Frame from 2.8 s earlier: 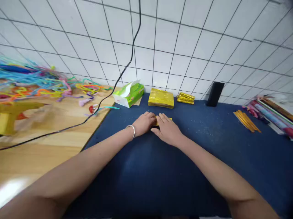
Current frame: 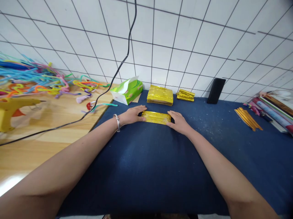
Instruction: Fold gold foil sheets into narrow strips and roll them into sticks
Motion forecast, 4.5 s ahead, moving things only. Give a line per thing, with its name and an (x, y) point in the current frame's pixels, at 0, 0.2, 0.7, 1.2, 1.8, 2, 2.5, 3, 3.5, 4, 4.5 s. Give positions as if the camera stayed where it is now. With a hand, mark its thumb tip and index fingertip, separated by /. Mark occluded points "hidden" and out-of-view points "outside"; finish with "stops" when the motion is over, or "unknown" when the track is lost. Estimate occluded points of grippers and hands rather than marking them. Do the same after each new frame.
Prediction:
left hand: (146, 119)/(148, 108) (145, 119)/(148, 109) (145, 119)/(147, 111) (145, 119)/(145, 111) (145, 119)/(144, 116) (144, 117)/(145, 116) (141, 125)/(147, 127) (143, 124)/(146, 126) (145, 123)/(141, 126) (145, 124)/(140, 126) (143, 124)/(148, 122)
right hand: (167, 123)/(168, 112) (169, 123)/(169, 111) (169, 123)/(169, 114) (168, 124)/(169, 117) (171, 120)/(169, 120) (173, 120)/(169, 121) (172, 129)/(167, 129) (167, 127)/(166, 129) (166, 125)/(170, 128) stops

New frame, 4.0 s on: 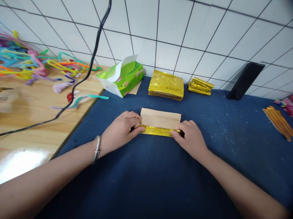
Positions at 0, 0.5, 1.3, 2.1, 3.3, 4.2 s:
gold foil sheet: (160, 122) (161, 122) (160, 125) (162, 128) (159, 151) (159, 144)
left hand: (144, 129)/(137, 131) (142, 130)/(148, 126) (141, 144)/(154, 138) (141, 149)/(147, 139) (153, 148)/(165, 137) (141, 162)/(146, 149)
right hand: (173, 131)/(178, 135) (174, 131)/(179, 135) (177, 145)/(166, 138) unknown

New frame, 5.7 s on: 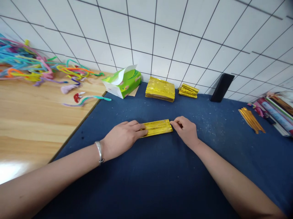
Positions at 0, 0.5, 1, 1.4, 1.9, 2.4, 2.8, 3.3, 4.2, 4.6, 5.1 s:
gold foil sheet: (156, 128) (154, 127) (151, 129) (151, 128) (151, 127) (153, 128) (154, 138) stops
left hand: (140, 135)/(149, 133) (137, 140)/(147, 135) unknown
right hand: (172, 123)/(173, 125) (154, 156)/(153, 135) (167, 142)/(166, 134) (167, 136)/(167, 135) (170, 132)/(165, 131) (169, 131)/(165, 126) (158, 146)/(159, 128) (160, 146)/(159, 131) (155, 151)/(156, 129) (156, 151)/(157, 128) (157, 152)/(159, 122)

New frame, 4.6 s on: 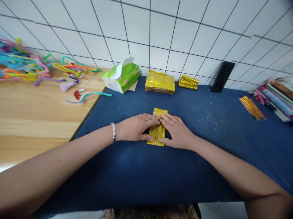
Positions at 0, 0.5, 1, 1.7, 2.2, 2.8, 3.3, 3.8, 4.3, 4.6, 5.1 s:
gold foil sheet: (157, 127) (158, 127) (158, 121) (159, 116) (158, 115) stops
left hand: (153, 140)/(161, 124) (154, 140)/(163, 116) (154, 133)/(161, 111) (154, 124)/(162, 115) (152, 126)/(160, 120) (149, 129)/(155, 127) (153, 132)/(158, 121) (150, 129)/(158, 127) (148, 131)/(157, 129) (150, 134)/(156, 129) (151, 130)/(156, 128)
right hand: (160, 140)/(159, 119) (161, 141)/(161, 113) (163, 132)/(163, 108) (168, 121)/(162, 114) (170, 127)/(160, 125) (166, 133)/(161, 124) (163, 136)/(159, 120) (164, 134)/(160, 121) (168, 128)/(160, 122) (167, 126)/(162, 126) (167, 125)/(164, 125)

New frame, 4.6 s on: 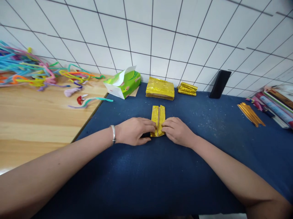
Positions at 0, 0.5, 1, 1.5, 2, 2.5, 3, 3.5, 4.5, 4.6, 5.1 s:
gold foil sheet: (158, 121) (158, 119) (158, 117) (159, 118) (159, 118) (158, 118) (158, 118) (158, 118) (166, 121) (167, 122) (169, 126)
left hand: (150, 139)/(156, 134) (150, 136)/(155, 134) (154, 131)/(156, 132) (155, 128)/(154, 130) (155, 128)/(153, 130) (152, 128)/(155, 128) (147, 138)/(157, 134) (149, 140)/(151, 137) (158, 143)/(160, 133) (158, 142)/(161, 131) (155, 128)/(159, 125)
right hand: (166, 132)/(161, 131) (167, 131)/(163, 131) (167, 130)/(165, 131) (167, 129)/(167, 131) (166, 129)/(167, 129) (167, 129)/(165, 127) (172, 133)/(162, 132) (172, 137)/(164, 132) (165, 147)/(158, 140) (165, 147)/(158, 141) (181, 118)/(176, 119)

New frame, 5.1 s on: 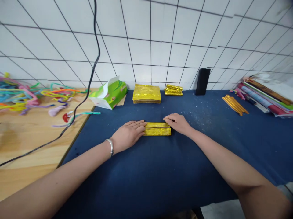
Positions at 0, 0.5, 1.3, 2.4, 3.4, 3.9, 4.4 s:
gold foil sheet: (157, 128) (148, 120) (147, 118) (145, 116) (144, 112) stops
left hand: (143, 133)/(147, 129) (141, 110)/(148, 111) (135, 115)/(144, 111) (139, 121)/(143, 112) (142, 121)/(143, 123) stops
right hand: (167, 119)/(163, 121) (165, 127)/(157, 117) (152, 115)/(148, 108) (155, 123)/(150, 122) (153, 118)/(152, 120) (152, 119)/(154, 120) (153, 120)/(155, 120)

